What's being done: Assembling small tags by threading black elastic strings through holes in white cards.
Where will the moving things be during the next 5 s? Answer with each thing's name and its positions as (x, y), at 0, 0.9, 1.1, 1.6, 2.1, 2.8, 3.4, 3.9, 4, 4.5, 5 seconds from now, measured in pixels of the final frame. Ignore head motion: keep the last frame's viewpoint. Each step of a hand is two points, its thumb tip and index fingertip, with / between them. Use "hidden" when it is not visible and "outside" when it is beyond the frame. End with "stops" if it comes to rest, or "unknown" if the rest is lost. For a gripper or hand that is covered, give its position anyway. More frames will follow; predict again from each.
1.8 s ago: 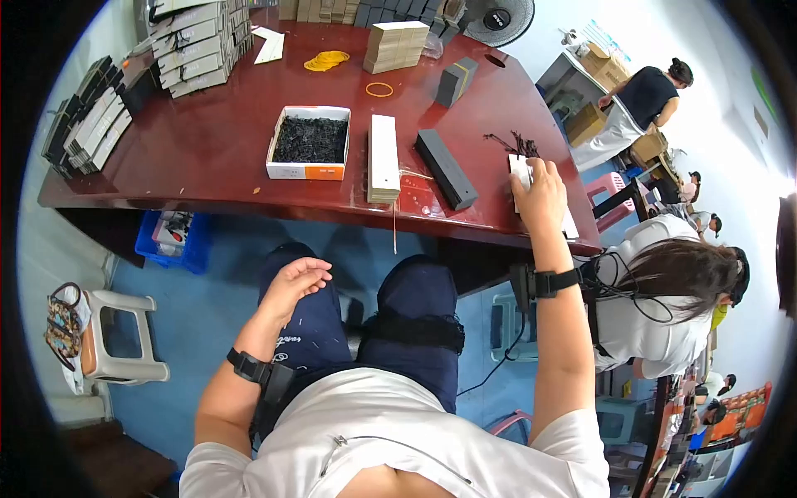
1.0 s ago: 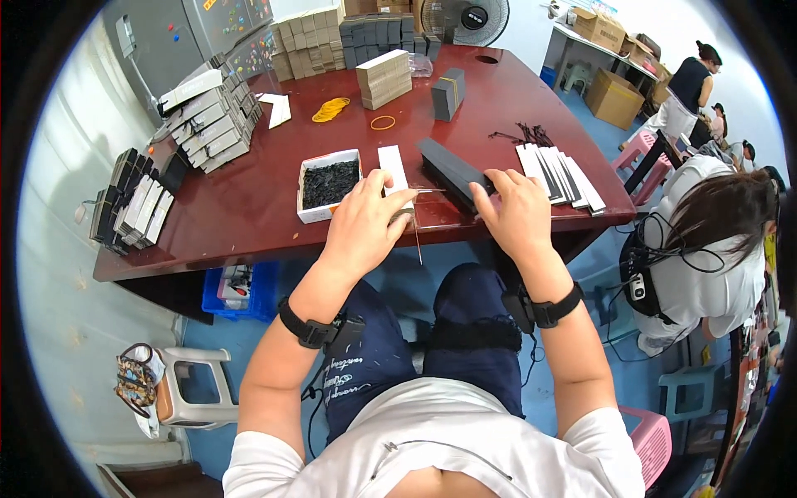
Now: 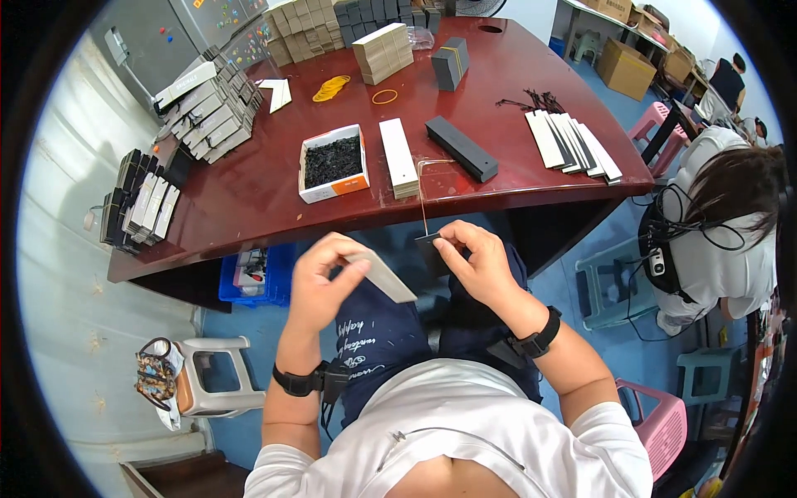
white card tag: (386, 278) (435, 252) (431, 247) (428, 232) (421, 223) stops
black card tag: (432, 253) (448, 218) stops
black elastic string: hidden hidden hidden (498, 288) (460, 281) (425, 267) (449, 272) (442, 279) (442, 281) (442, 275) hidden
left hand: (367, 264)/(367, 256) (427, 242)/(425, 234) (425, 244)/(426, 234) (420, 228)/(430, 212) (461, 297)/(466, 275) (331, 250)/(332, 269) (394, 271)/(396, 262) (425, 279)/(434, 274) (431, 277)/(438, 273) (434, 279)/(441, 275) (437, 279)/(442, 279)
right hand: (440, 243)/(445, 241) (477, 236)/(480, 231) (504, 274)/(503, 271) (496, 291)/(493, 288) (471, 281)/(473, 277) (504, 269)/(504, 273) (516, 235)/(499, 247) (460, 276)/(452, 274) (454, 276)/(447, 276) (449, 275)/(446, 282) (446, 278)/(439, 270)

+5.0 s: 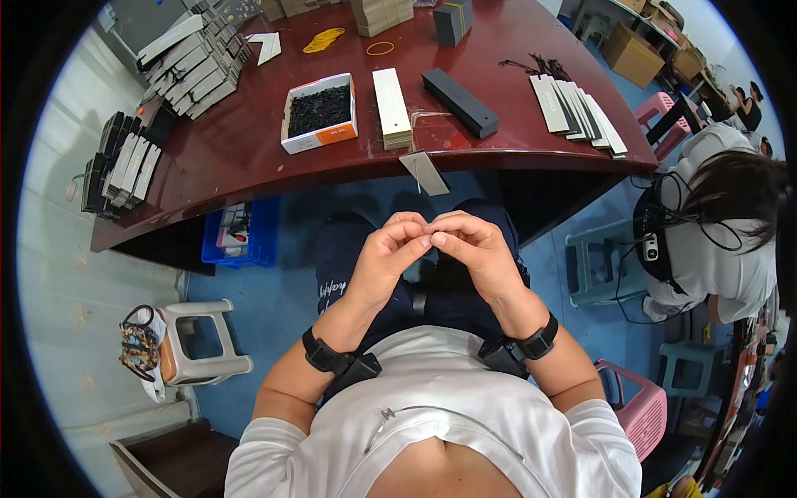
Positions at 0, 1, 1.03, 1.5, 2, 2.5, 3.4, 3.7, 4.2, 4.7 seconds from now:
black elastic string: hidden hidden hidden (439, 245) (446, 242) (445, 241) (452, 237) (458, 232) (443, 204) (446, 217)
left hand: (427, 239)/(432, 239) (437, 258)/(436, 252) (436, 255)/(434, 249) (419, 239)/(422, 234) (340, 113)/(339, 107) (325, 107)/(322, 104) (315, 95)/(320, 91) (320, 94)/(324, 86) (430, 205)/(430, 201) (439, 227)/(437, 227)
right hand: (436, 237)/(430, 229) (448, 251)/(426, 214) (448, 250)/(426, 215) (447, 248)/(450, 249) (455, 242)/(456, 245) (454, 240)/(456, 243) (459, 237)/(460, 240) (465, 229)/(466, 233) (451, 203)/(448, 200) (454, 211)/(453, 212)

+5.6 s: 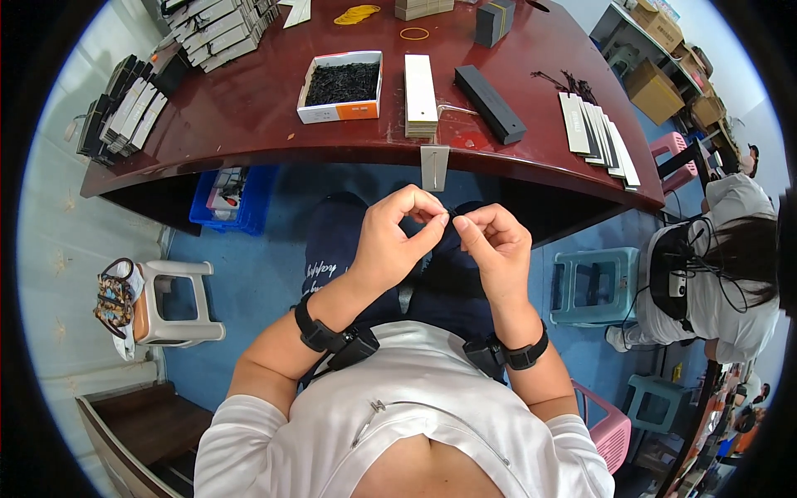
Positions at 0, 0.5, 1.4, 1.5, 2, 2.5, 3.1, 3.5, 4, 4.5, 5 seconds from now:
black elastic string: (451, 218) (450, 218) (438, 224) (438, 223) (437, 240) (429, 222) (444, 229) (444, 226) (446, 229) (426, 215) (429, 213)
left hand: (443, 219)/(436, 217) (443, 220)/(435, 216) (434, 218)/(442, 216) (435, 219)/(443, 219) (435, 245)/(437, 237) (433, 238)/(432, 229) (447, 245)/(438, 240) (443, 232)/(429, 225) (447, 241)/(432, 233) (433, 243)/(426, 240) (437, 254)/(432, 245)
right hand: (458, 223)/(462, 227) (457, 223)/(460, 227) (444, 235)/(439, 233) (444, 236)/(440, 234) (446, 238)/(458, 233) (451, 244)/(449, 231) (463, 252)/(465, 245) (458, 244)/(461, 235) (454, 250)/(460, 245) (448, 243)/(445, 240) (440, 251)/(433, 232)

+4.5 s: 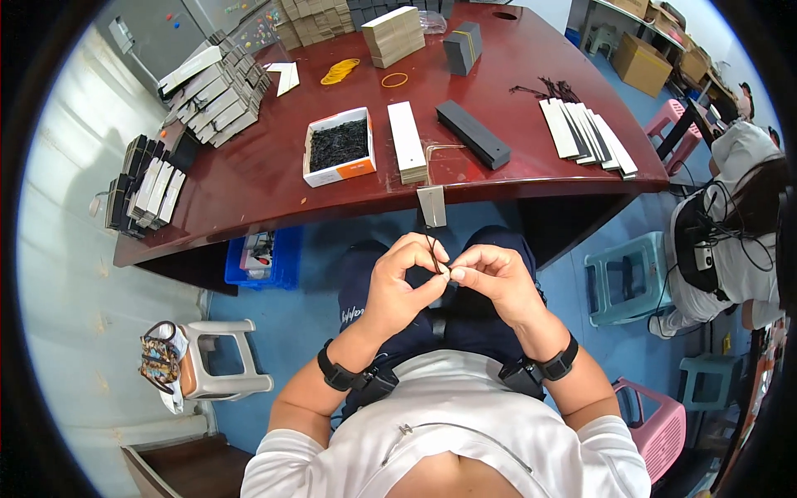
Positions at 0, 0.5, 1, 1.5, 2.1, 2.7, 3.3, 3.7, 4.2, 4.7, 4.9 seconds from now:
white card tag: (432, 205) (432, 205) (432, 205) (432, 205) (432, 205) (428, 208) (442, 251) (461, 298) (457, 280) (468, 316) (474, 321)
black elastic string: (432, 251) (433, 249) (434, 263) (435, 276) (445, 234) (452, 257) (461, 271) (465, 279) (460, 264) (459, 270) (465, 280)
left hand: (444, 275)/(435, 274) (449, 285)/(441, 277) (425, 260)/(447, 285) (407, 248)/(439, 253) (413, 221)/(421, 214) (416, 207)/(419, 180) (437, 248)/(437, 239) (450, 238)/(449, 256) (416, 204)/(433, 211) (454, 278)/(474, 260) (463, 285)/(476, 279)
right hand: (456, 273)/(453, 271) (449, 282)/(441, 265) (456, 288)/(446, 267) (464, 288)/(461, 273) (476, 256)/(476, 249) (481, 301)/(478, 294) (478, 305)/(475, 298) (476, 310)/(479, 306) (466, 283)/(471, 280) (486, 281)/(481, 266) (481, 291)/(478, 272)

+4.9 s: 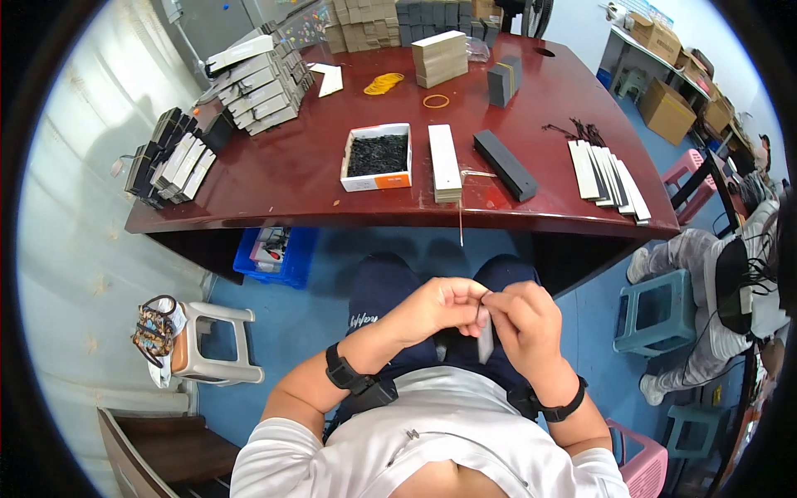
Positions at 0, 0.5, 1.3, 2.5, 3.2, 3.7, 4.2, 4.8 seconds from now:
white card tag: (484, 339) (482, 330) (544, 267) (578, 164) stops
black elastic string: (481, 300) (454, 286) (517, 238) (555, 124) stops
rubber-banded bundle of black cards: (217, 129) (217, 129) (217, 129) (225, 117) (196, 102) (200, 22) (358, 63) (342, 67)
left hand: (479, 304)/(491, 300) (446, 259)/(453, 260) (436, 275)/(448, 272) (211, 117)/(210, 116) (196, 110)/(181, 115) (205, 23)/(186, 31) (355, 61)/(341, 56) (343, 77)/(331, 52)
right hand: (495, 311)/(495, 293) (469, 333)/(466, 342) (559, 275)/(550, 263) (575, 191)/(576, 168) (567, 193)/(566, 169) (565, 197)/(565, 171) (561, 202)/(558, 177) (556, 195)/(555, 169)

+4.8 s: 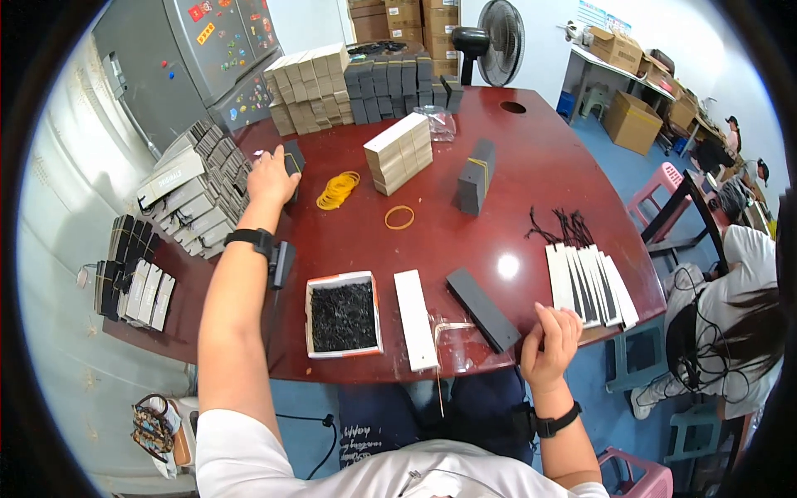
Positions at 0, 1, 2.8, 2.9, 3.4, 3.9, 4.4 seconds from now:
white card tag: (415, 319) (412, 307) (437, 423) (435, 423) (427, 421) (440, 405) (440, 382)
black card tag: (483, 309) (480, 300) (446, 400) (445, 398) (441, 394) (438, 370) hidden
left hand: (294, 179)/(278, 147) (426, 360)/(435, 334) (437, 428)/(442, 418) (435, 427)/(439, 418) (427, 424)/(428, 417) (443, 410)/(440, 404) (436, 391)/(443, 382)
right hand: (540, 326)/(540, 305) (491, 322)/(510, 320) (452, 410)/(461, 407) (452, 409)/(461, 406) (448, 405)/(457, 402) (458, 387)/(463, 382) (465, 408)/(467, 406)

